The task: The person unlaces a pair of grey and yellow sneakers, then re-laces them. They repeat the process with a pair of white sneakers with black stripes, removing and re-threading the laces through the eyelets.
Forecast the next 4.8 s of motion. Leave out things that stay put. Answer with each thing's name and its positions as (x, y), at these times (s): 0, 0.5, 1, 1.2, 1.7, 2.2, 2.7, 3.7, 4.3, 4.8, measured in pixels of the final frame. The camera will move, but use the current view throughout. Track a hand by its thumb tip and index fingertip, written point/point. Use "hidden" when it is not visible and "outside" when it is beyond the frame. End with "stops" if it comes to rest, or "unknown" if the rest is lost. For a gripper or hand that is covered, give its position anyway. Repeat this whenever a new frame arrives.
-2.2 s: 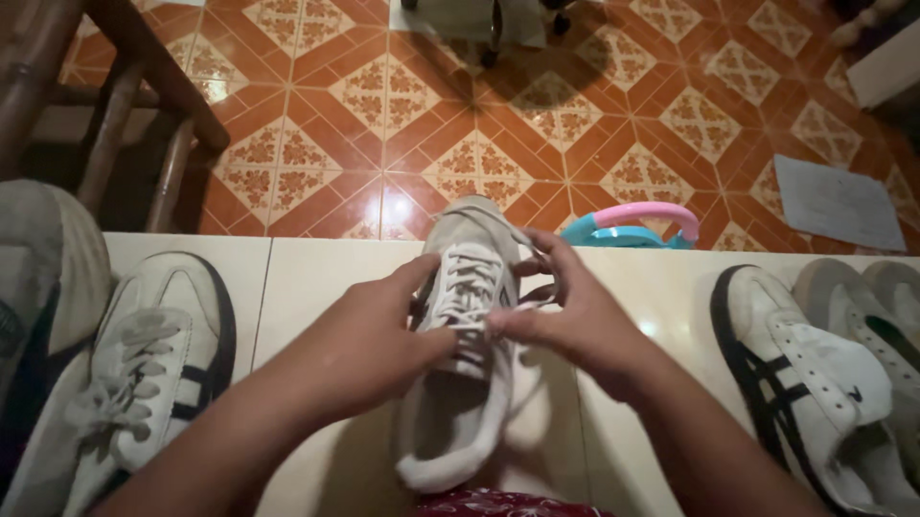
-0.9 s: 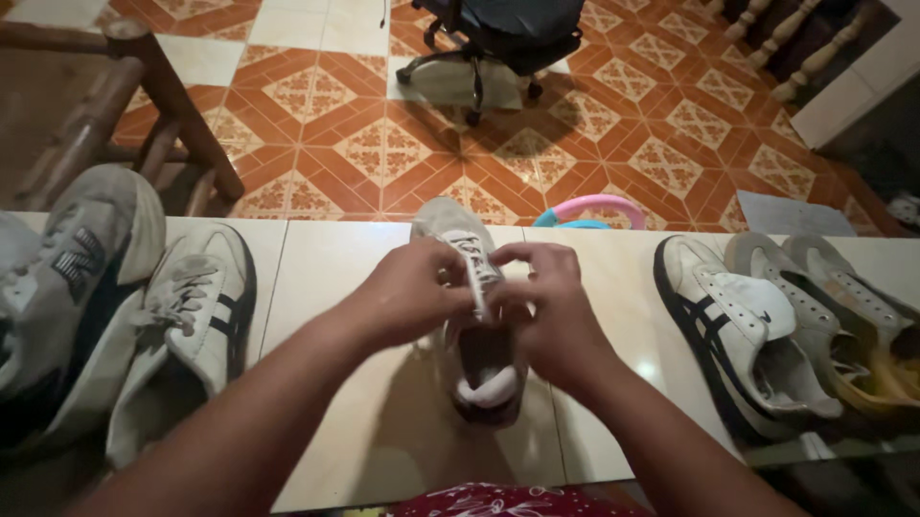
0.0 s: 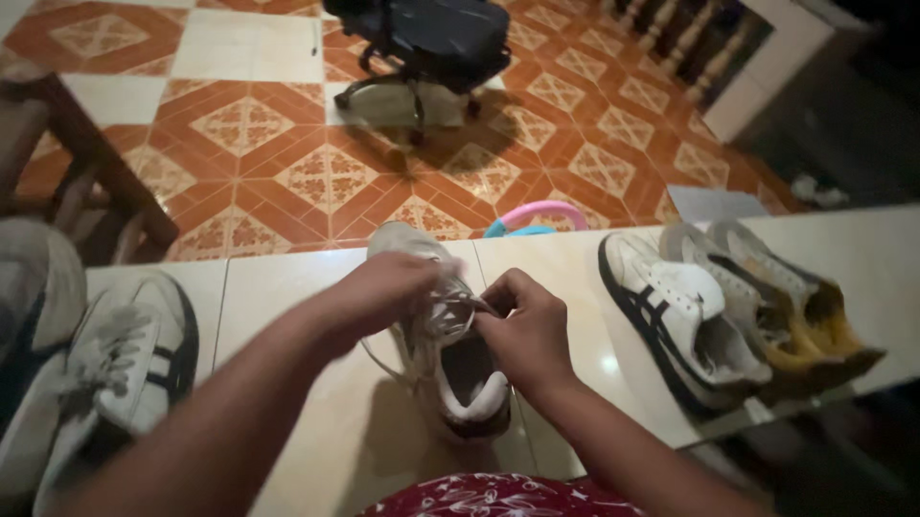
grey and white sneaker: (443, 330) (442, 315) (434, 321) (421, 324) (427, 330) (420, 328) (412, 329) (482, 327) (487, 335) (465, 322)
white shoelace: (446, 304) (440, 282) (419, 289) (401, 292) (414, 295) (417, 290) (435, 275) (516, 299) (522, 303) (503, 291)
left hand: (443, 272)/(448, 294) (406, 280)/(419, 302) (336, 247)/(349, 245) (301, 252)/(293, 255) (271, 181)/(272, 174) (402, 313)/(388, 278) (422, 294)/(399, 261) (469, 336)/(461, 304) (460, 331)/(460, 315) (438, 308)/(434, 286)
right hand: (476, 312)/(489, 308) (474, 317)/(483, 315) (467, 321)/(472, 317) (458, 320)/(461, 314) (456, 328)/(465, 322) (443, 302)/(443, 279) (472, 274)/(455, 280) (517, 302)/(509, 323) (537, 290)/(539, 308) (544, 305)/(536, 317)

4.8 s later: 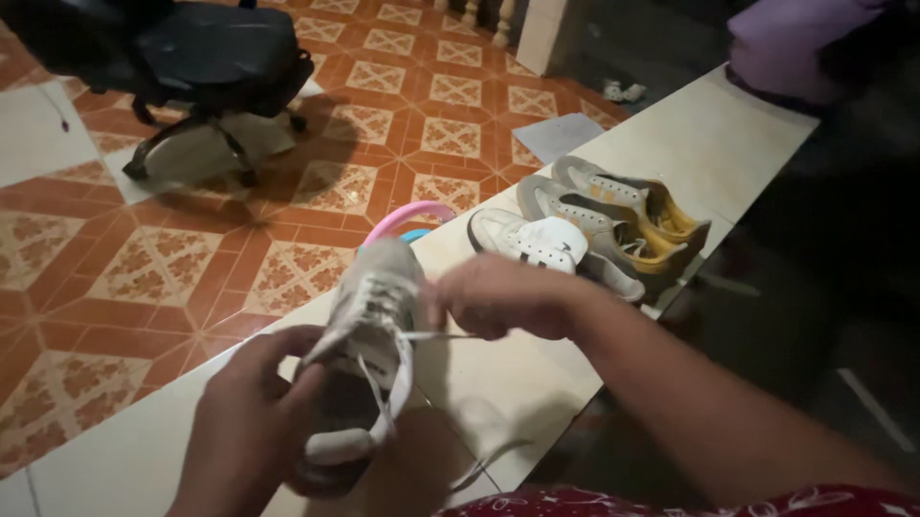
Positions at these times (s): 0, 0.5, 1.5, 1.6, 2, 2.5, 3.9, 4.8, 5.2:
grey and white sneaker: (362, 359) (355, 365) (293, 399) (299, 398) (297, 395) (296, 395) (310, 397) (319, 385) (320, 382)
white shoelace: (385, 313) (355, 316) (290, 359) (295, 359) (286, 351) (289, 348) (288, 339) (327, 370) (352, 358)
left hand: (326, 360)/(316, 337) (322, 366)/(311, 335) (248, 420)/(231, 382) (268, 415)/(228, 365) (271, 384)/(265, 364) (273, 380)/(262, 355) (290, 353)/(279, 348) (299, 322)/(303, 336) (310, 319)/(310, 344)
right hand: (430, 309)/(428, 324) (360, 336)/(367, 297) (323, 347)/(365, 363) (329, 364)/(350, 357) (319, 369)/(310, 338) (334, 356)/(345, 352) (303, 356)/(299, 336) (393, 286)/(327, 325) (500, 252)/(403, 189)

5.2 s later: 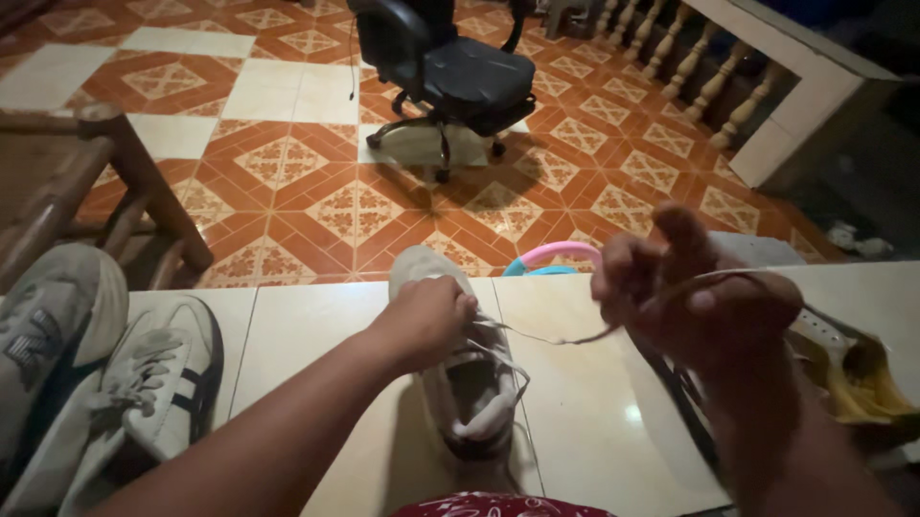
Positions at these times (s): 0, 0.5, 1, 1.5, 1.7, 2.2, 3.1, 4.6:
grey and white sneaker: (457, 352) (462, 357) (461, 350) (468, 362) (463, 363) (466, 357) (463, 376) (495, 401)
white shoelace: (525, 336) (539, 352) (477, 332) (469, 329) (464, 331) (460, 317) (457, 323) (519, 366)
left hand: (475, 298)/(462, 318) (475, 302)/(470, 309) (470, 287)/(469, 296) (449, 288)/(461, 310) (474, 306)/(465, 320) (439, 281)/(446, 305) (353, 240)/(365, 272) (535, 290)/(541, 379)
right hand: (700, 311)/(636, 222) (534, 296)/(473, 321) (492, 335)/(492, 324) (498, 344)/(509, 337) (494, 341)/(505, 334) (501, 345)/(505, 340) (495, 354)/(499, 348) (504, 370)/(520, 324)

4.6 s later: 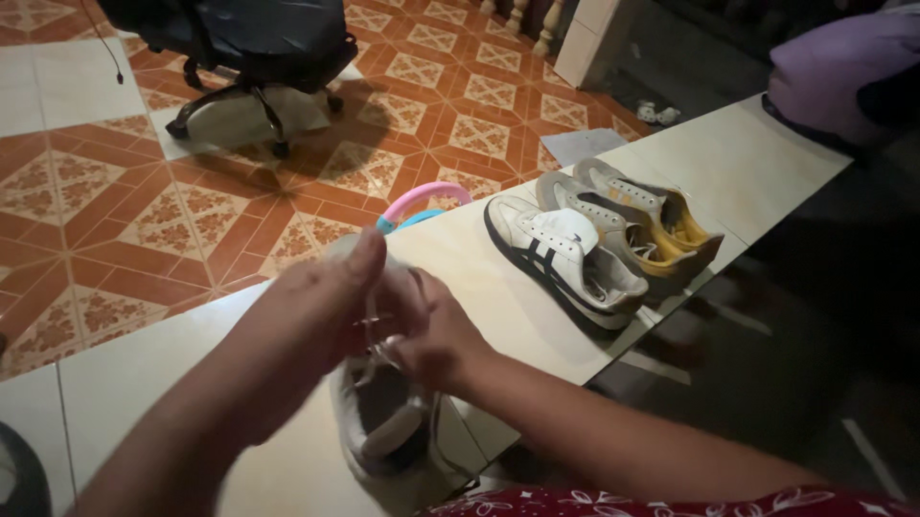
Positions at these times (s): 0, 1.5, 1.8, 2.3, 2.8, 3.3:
grey and white sneaker: (381, 366) (339, 340) (322, 328) (331, 327) (336, 334) (343, 339)
white shoelace: (374, 327) (353, 296) (333, 289) (341, 289) (346, 300) (348, 295)
left hand: (363, 247)/(401, 330) (311, 316)/(309, 314) (291, 299)/(289, 290) (292, 305)/(285, 298) (292, 313)/(293, 309) (310, 313)/(307, 309)
right hand: (380, 334)/(382, 283) (390, 263)/(396, 281) (368, 233)/(361, 249) (393, 235)/(399, 247) (358, 293)/(380, 312) (389, 223)/(393, 241)

